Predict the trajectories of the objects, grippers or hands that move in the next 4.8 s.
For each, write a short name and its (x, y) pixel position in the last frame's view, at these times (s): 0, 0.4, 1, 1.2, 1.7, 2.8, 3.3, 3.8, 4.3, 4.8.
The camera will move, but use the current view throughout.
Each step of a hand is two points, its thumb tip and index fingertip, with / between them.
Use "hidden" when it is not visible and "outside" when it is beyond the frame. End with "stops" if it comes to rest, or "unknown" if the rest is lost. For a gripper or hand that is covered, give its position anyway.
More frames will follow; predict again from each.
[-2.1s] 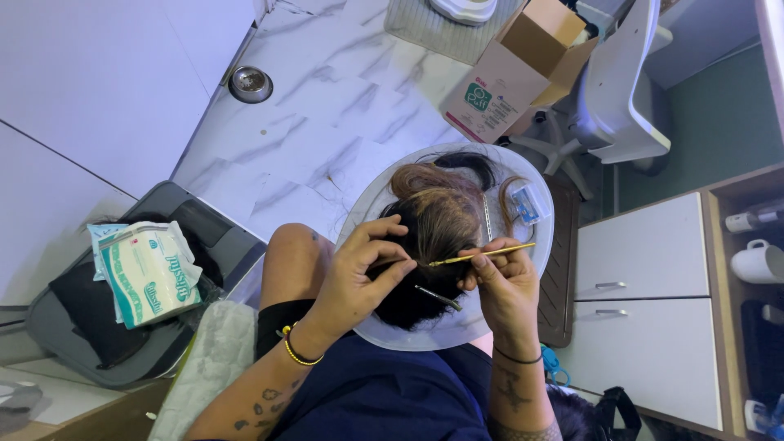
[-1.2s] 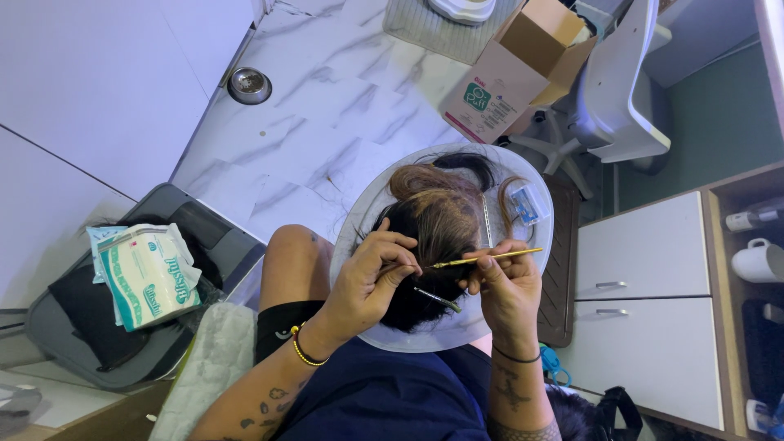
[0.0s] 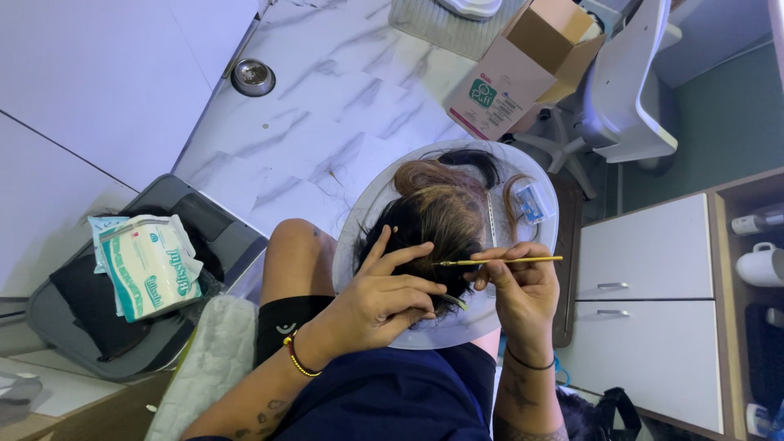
gold ventilating hook needle: (500, 261) (496, 259) (486, 249) (486, 251) (487, 251) (492, 256) (496, 248) (489, 185) (503, 257) (499, 260)
left hand: (438, 309)/(433, 310) (437, 309)/(432, 310) (433, 310)/(426, 309) (415, 276)/(409, 271) (405, 262)/(404, 264) (407, 263)/(404, 268) (408, 266)/(405, 268) (408, 268)/(402, 268) (432, 304)/(428, 308) (441, 310)/(434, 311)
right hand: (496, 263)/(514, 255) (490, 261)/(508, 255) (481, 249)/(493, 241) (478, 255)/(493, 243) (476, 254)/(491, 242) (484, 259)/(499, 248) (491, 249)/(506, 245) (490, 177)/(503, 179) (508, 258)/(510, 256) (496, 260)/(509, 254)

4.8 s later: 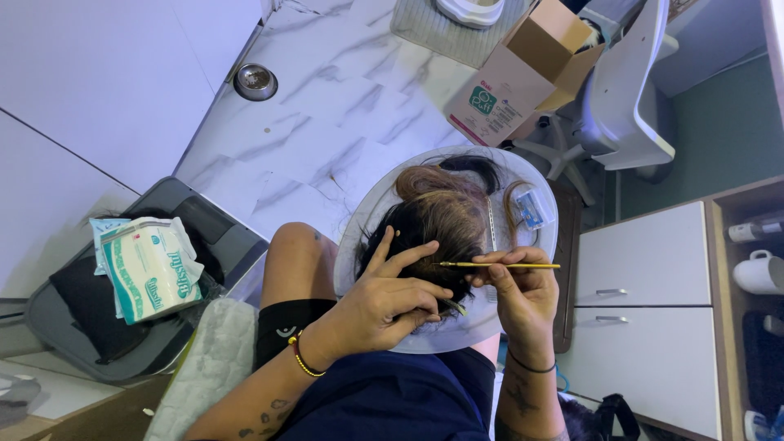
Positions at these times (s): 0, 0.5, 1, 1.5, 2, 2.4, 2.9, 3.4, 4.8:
gold ventilating hook needle: (500, 265) (485, 253) (488, 256) (490, 256) (487, 256) (488, 256) (492, 260) (489, 265) (495, 232)
left hand: (443, 314)/(436, 314) (439, 315)/(431, 315) (414, 269)/(411, 266) (410, 261)/(407, 265) (417, 266)/(414, 266) (406, 260)/(406, 265) (421, 263)/(417, 266) (416, 262)/(414, 266) (416, 271)/(412, 277)
right hand: (497, 265)/(510, 259) (484, 250)/(493, 245) (483, 256)/(494, 248) (485, 256)/(496, 247) (484, 256)/(494, 250) (483, 255)/(493, 249) (489, 259)/(499, 253) (482, 266)/(498, 261) (490, 233)/(502, 226)

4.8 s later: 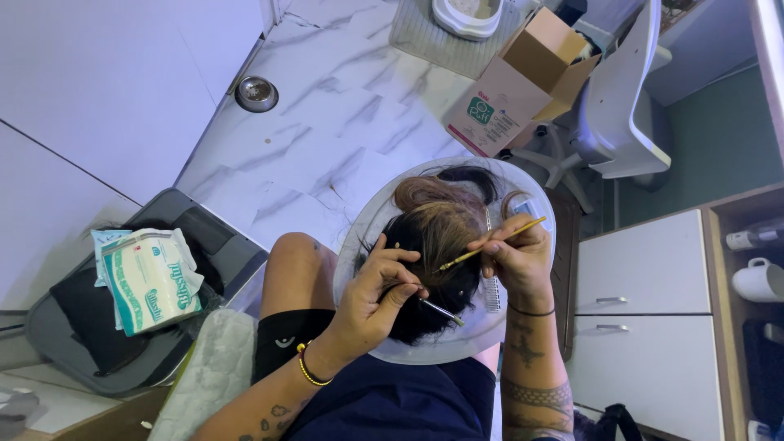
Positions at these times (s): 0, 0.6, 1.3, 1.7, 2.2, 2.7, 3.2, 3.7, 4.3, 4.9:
gold ventilating hook needle: (492, 243) (507, 190) (492, 271) (491, 272) (481, 265) (482, 268) (482, 267) (486, 266) (488, 270) (490, 277)
left hand: (414, 282)/(410, 288) (424, 320)/(424, 324) (442, 325)/(435, 322) (442, 325)/(435, 323) (442, 324)/(434, 322) (409, 276)/(404, 273) (405, 276)/(403, 278) stops
right hand: (488, 243)/(500, 236) (501, 185)/(508, 192) (493, 272)/(508, 262) (490, 273)/(505, 265) (480, 261)/(490, 256) (478, 270)/(489, 262) (479, 268)/(490, 259) (487, 267)/(501, 259) (489, 267)/(501, 262) (492, 274)/(504, 272)

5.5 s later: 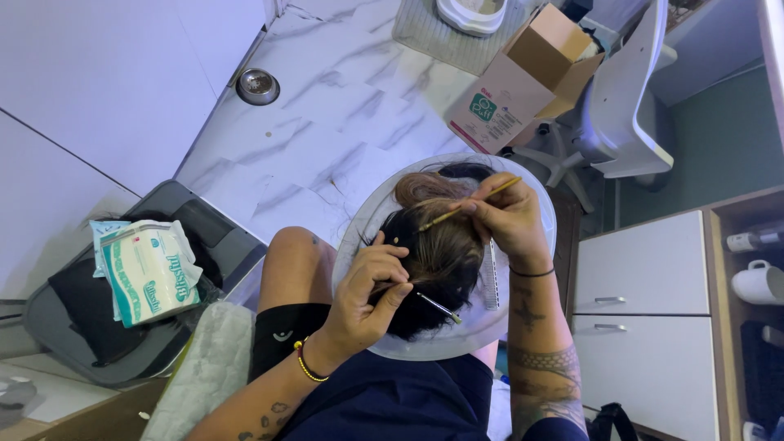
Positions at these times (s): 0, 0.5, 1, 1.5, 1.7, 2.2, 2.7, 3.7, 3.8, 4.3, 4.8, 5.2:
gold ventilating hook needle: (470, 203) (530, 196) (496, 279) (491, 277) (491, 277) (490, 276) (481, 262) (488, 262) (490, 266) (489, 274) (490, 219) (520, 218)
left hand: (410, 282)/(403, 283) (338, 298)/(335, 300) (435, 316)/(427, 317) (436, 320)/(429, 319) (436, 320)/(428, 318) (436, 321)/(428, 319) (437, 317)/(429, 318) (416, 274)/(411, 277) (417, 274)/(411, 277) (401, 270)/(399, 272) (401, 272)/(398, 274) (432, 317)/(428, 324)
right hand: (465, 202)/(477, 195) (526, 188)/(531, 198) (499, 277)/(510, 271) (492, 277)/(504, 273) (491, 278)/(503, 275) (491, 277)/(503, 273) (482, 259)/(490, 253) (488, 263)/(504, 254) (491, 264)/(503, 257) (490, 271)/(499, 269) (485, 217)/(501, 213) (523, 214)/(521, 222)

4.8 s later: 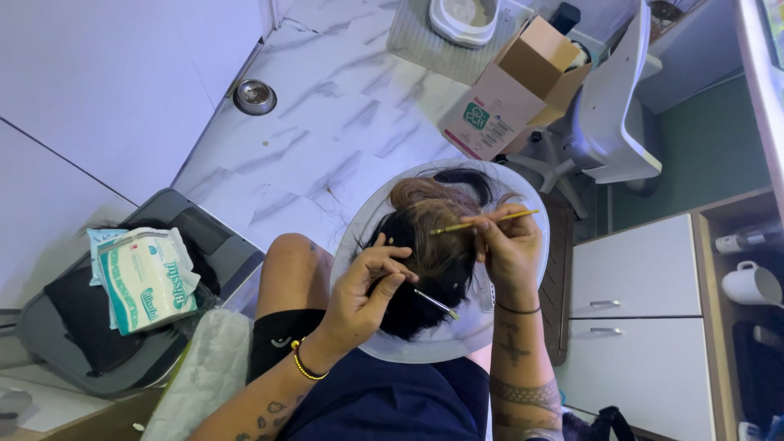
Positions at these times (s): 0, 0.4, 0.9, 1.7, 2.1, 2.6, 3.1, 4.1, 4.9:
gold ventilating hook needle: (484, 222) (514, 220) (487, 275) (479, 265) (480, 268) (482, 267) (486, 266) (486, 273) (525, 237)
left hand: (399, 272)/(395, 274) (429, 316)/(426, 323) (428, 315)/(425, 320) (436, 318)/(428, 319) (410, 271)/(404, 268) (407, 272)/(404, 276) (412, 271)/(409, 274) (411, 272)/(408, 275) (426, 314)/(423, 319)
right hand: (479, 219)/(495, 216) (517, 217)/(514, 224) (485, 275)/(493, 273) (478, 262)/(487, 255) (473, 269)/(484, 261) (476, 267)/(490, 258) (482, 264)/(498, 259) (482, 271)/(493, 267) (527, 235)/(528, 238)

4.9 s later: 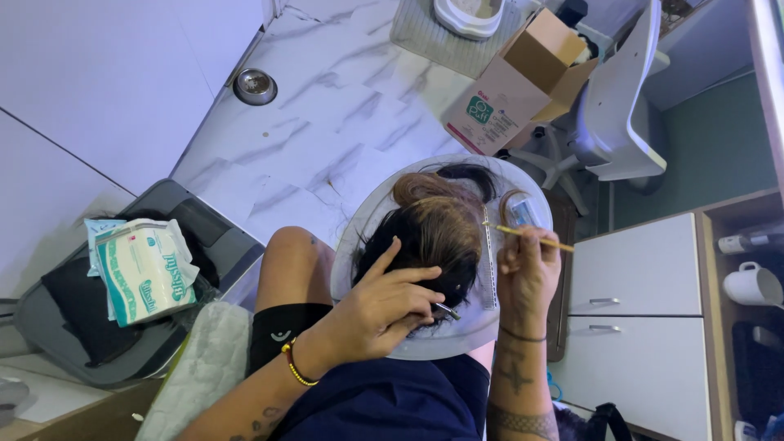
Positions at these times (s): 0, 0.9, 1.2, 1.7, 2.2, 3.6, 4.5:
gold ventilating hook needle: (529, 236) (490, 281) (481, 266) (482, 268) (487, 265) (493, 284) (487, 267)
left hand: (428, 315)/(425, 320) (437, 315)/(428, 316) (436, 314)/(427, 317) (413, 278)/(410, 275) (416, 271)/(413, 275) (440, 314)/(433, 315) (440, 314)/(431, 317)
right hand: (531, 235)/(533, 238) (485, 281)/(500, 277) (478, 264)/(486, 261) (476, 268)/(487, 260) (484, 266)/(497, 259) (491, 285)/(503, 276) (483, 266)/(492, 262)

